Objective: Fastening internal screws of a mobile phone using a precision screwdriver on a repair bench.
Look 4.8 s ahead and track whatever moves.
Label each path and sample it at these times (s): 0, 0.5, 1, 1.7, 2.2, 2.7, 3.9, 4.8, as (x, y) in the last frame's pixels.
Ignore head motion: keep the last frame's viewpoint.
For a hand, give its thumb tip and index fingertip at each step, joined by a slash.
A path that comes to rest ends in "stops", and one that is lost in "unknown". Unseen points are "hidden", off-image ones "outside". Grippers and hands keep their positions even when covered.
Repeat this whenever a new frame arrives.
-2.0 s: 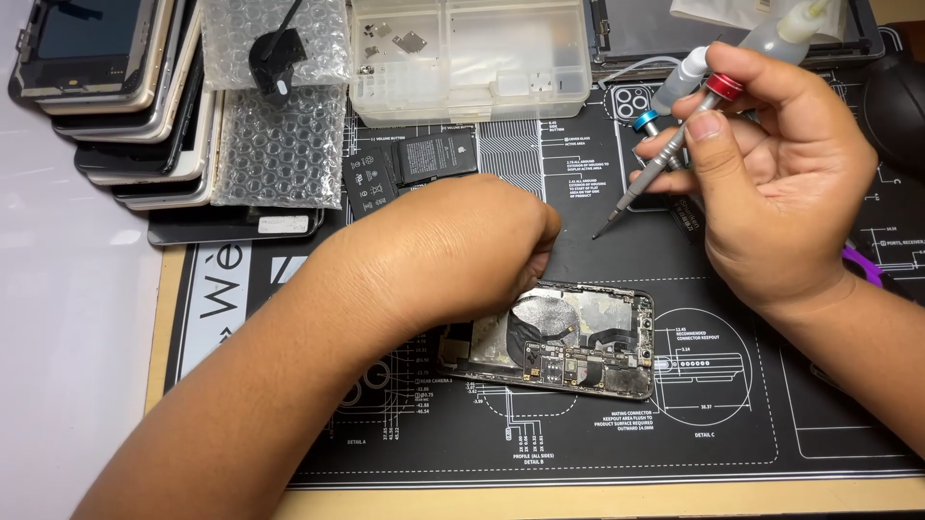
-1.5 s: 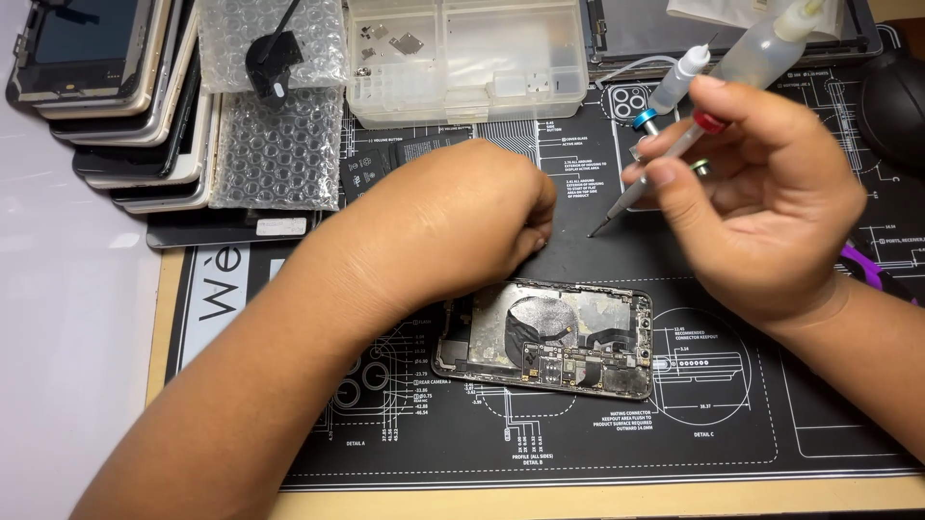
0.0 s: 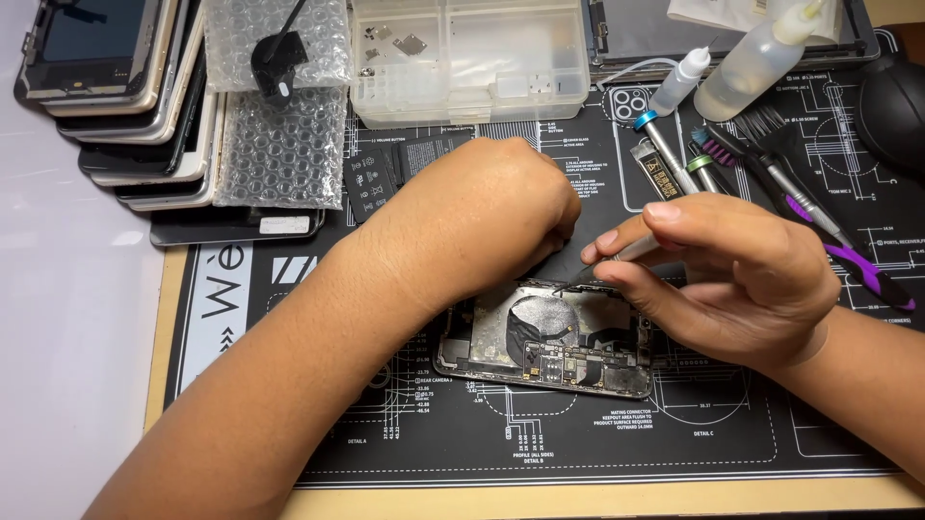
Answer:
silver precision screwdriver with red cap: (630, 253) (644, 233) (656, 170) (676, 159) (685, 153) (717, 139) (785, 138) (775, 142)
left hand: (540, 233)/(543, 246) (542, 234)/(539, 244) (537, 224)/(546, 231) (569, 249)/(554, 226) (574, 247)/(556, 223) (593, 218)/(566, 213) (621, 194)/(618, 193) (611, 192)/(620, 196)
right hand: (605, 275)/(656, 210) (638, 241)/(705, 155) (662, 160)/(709, 83) (689, 140)/(755, 66) (695, 128)/(766, 64) (739, 111)/(841, 43) (808, 108)/outside (790, 121)/outside

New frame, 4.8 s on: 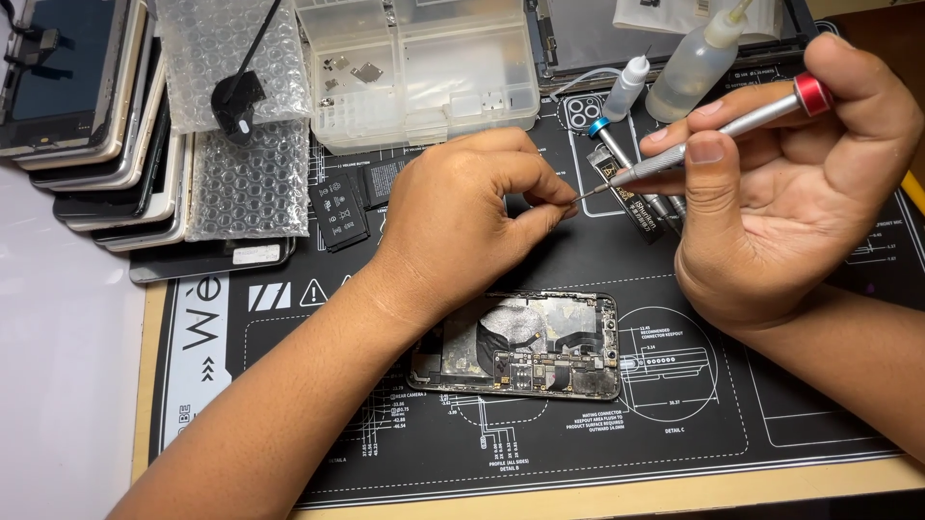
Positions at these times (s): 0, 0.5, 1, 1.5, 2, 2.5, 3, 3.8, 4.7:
silver precision screwdriver with red cap: (694, 147) (692, 147) (688, 145) (675, 149) (661, 185) (660, 195) (659, 196) (623, 233) (628, 191)
opened phone chassis with exposed internals: (515, 345) (515, 345) (515, 345) (515, 345) (515, 345) (526, 330) (530, 324) stops
left hand: (559, 203)/(566, 206) (562, 205)/(559, 206) (568, 215)/(560, 204) (486, 412)/(472, 266) (455, 354)/(476, 278) (454, 391)/(463, 335) (459, 378)/(445, 348) (465, 376)/(448, 344) (457, 369)/(449, 348)
right hand: (707, 126)/(820, 59) (704, 123)/(806, 62) (696, 125)/(793, 61) (696, 129)/(788, 56) (670, 183)/(772, 122) (671, 191)/(775, 131) (666, 192)/(764, 131) (625, 231)/(698, 179) (638, 181)/(695, 115)

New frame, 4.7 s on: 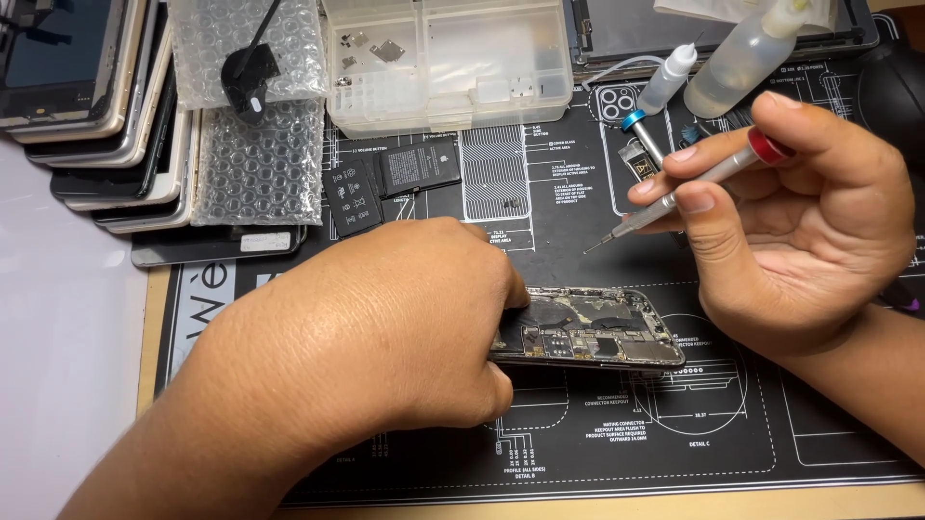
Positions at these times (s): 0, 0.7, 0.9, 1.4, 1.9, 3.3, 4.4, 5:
silver precision screwdriver with red cap: (679, 196) (678, 196) (677, 195) (678, 194) (676, 193) (677, 185) (659, 175) (657, 185)
left hand: (485, 382)/(473, 355) (493, 382)/(476, 355) (491, 379)/(483, 347) (487, 382)/(486, 346) (488, 379)/(480, 343) stops
right hand: (689, 186)/(768, 117) (684, 182)/(759, 116) (683, 182)/(760, 114) (684, 183)/(757, 111) (683, 183)/(758, 112) (685, 169)/(747, 95) (673, 156)/(709, 77) (644, 165)/(705, 85)

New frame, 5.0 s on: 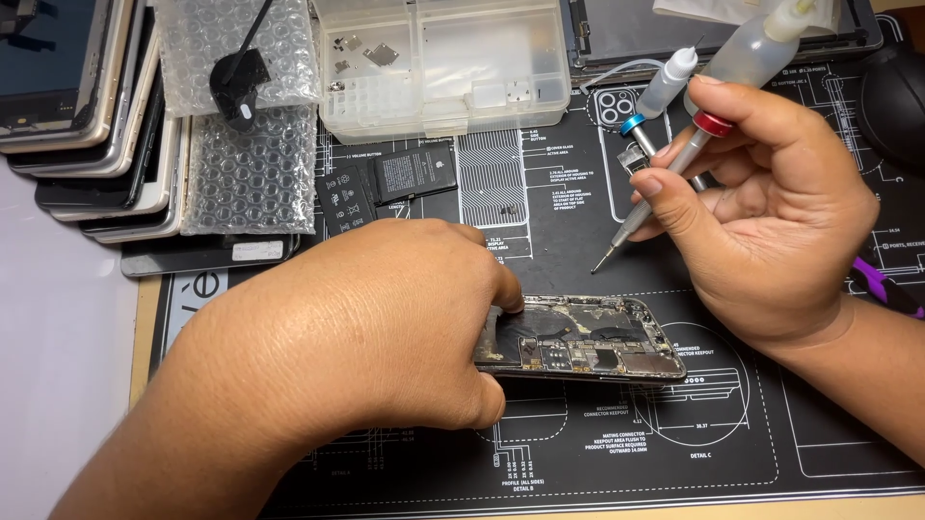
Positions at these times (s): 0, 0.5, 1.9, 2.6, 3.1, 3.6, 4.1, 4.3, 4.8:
silver precision screwdriver with red cap: (656, 194) (654, 185) (595, 322) (570, 335) (568, 336) (563, 339) (553, 349) (552, 351) (544, 357)
opened phone chassis with exposed internals: (559, 337) (559, 337) (513, 332) stops
left hand: (483, 398)/(478, 349) (485, 396)/(479, 351) (466, 407)/(417, 367) (468, 400)/(425, 357) (468, 400)/(426, 353) (468, 401)/(429, 354) (468, 400)/(449, 354) stops
right hand: (643, 173)/(705, 92) (638, 165)/(699, 86) (647, 352)/(602, 309) (603, 356)/(561, 305) (601, 358)/(568, 308) (592, 362)/(555, 308) (573, 389)/(540, 335) (574, 392)/(539, 337) (553, 407)/(551, 348)

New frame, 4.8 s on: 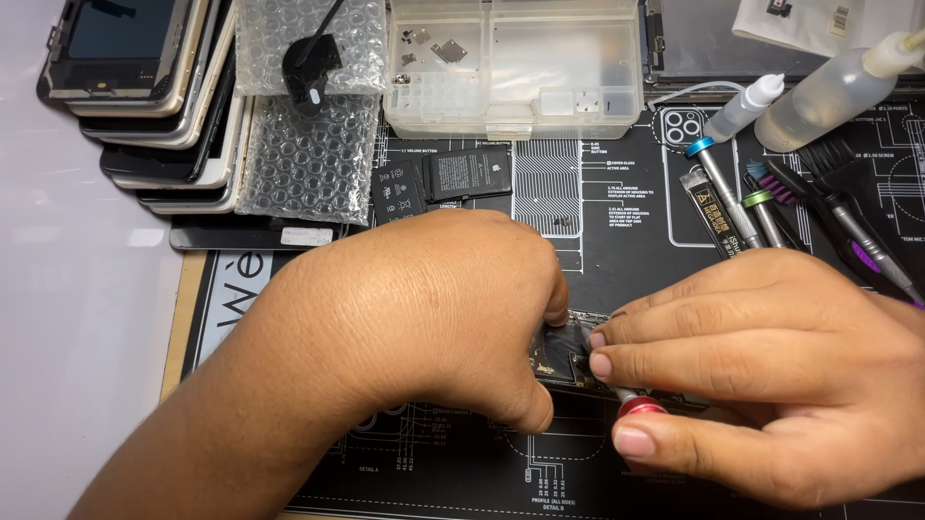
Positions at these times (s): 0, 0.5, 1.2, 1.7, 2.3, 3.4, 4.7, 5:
silver precision screwdriver with red cap: (616, 383) (598, 385) (594, 384) (595, 385) (595, 385) (600, 382) (590, 389) (593, 381)
left hand: (529, 419)/(502, 366) (532, 417)/(494, 361) (531, 420)/(505, 362) (530, 418)/(503, 364) (530, 418)/(503, 364) (531, 420)/(500, 365) (529, 419)/(510, 363) (520, 426)/(519, 319)
right hand: (622, 436)/(627, 375) (627, 488)/(607, 464) (592, 467)/(598, 387) (592, 458)/(594, 383) (594, 454)/(624, 418) (593, 449)/(599, 376) (586, 450)/(589, 372) (594, 446)/(584, 375)

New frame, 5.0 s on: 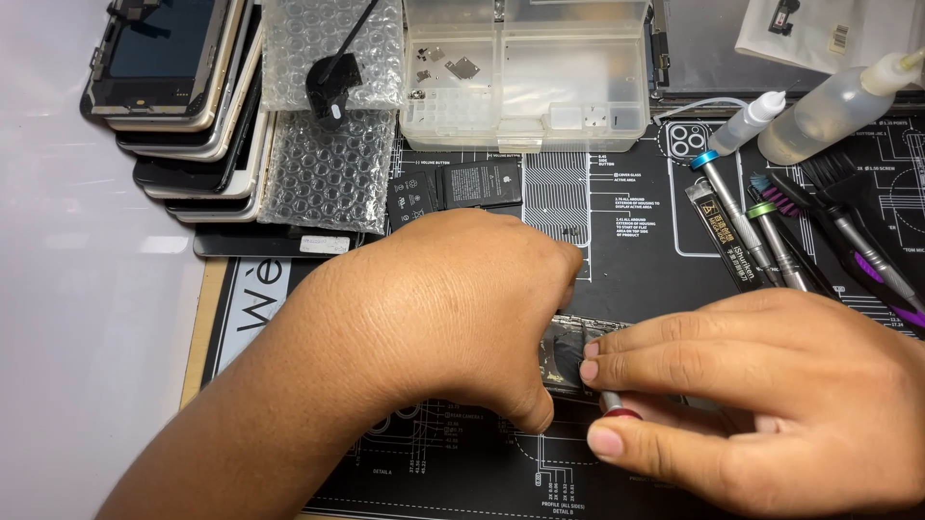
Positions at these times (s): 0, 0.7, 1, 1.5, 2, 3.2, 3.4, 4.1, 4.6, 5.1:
silver precision screwdriver with red cap: (603, 381) (731, 334) (710, 197) (680, 198) (672, 198) (673, 199) (673, 198) (673, 378) (620, 368) (613, 369)
opened phone chassis with exposed internals: (568, 357) (600, 375) (604, 385) (606, 379) (606, 379) (608, 378) (608, 377) (598, 369) (583, 365) (578, 365)
left hand: (533, 425)/(530, 323) (531, 433)/(541, 319) (531, 385)/(549, 348) (536, 430)/(519, 366) (536, 435)/(512, 367) (533, 433)/(513, 366) (534, 434)/(513, 366) (544, 429)/(537, 331) (541, 427)/(510, 362) (537, 424)/(506, 363)
right hand: (604, 444)/(594, 376) (738, 352)/(691, 318) (731, 175)/(782, 109) (695, 179)/(750, 107) (684, 179)/(734, 109) (674, 176)/(725, 110) (675, 175)/(726, 109) (739, 442)/(673, 368) (664, 423)/(620, 351) (655, 425)/(610, 360)

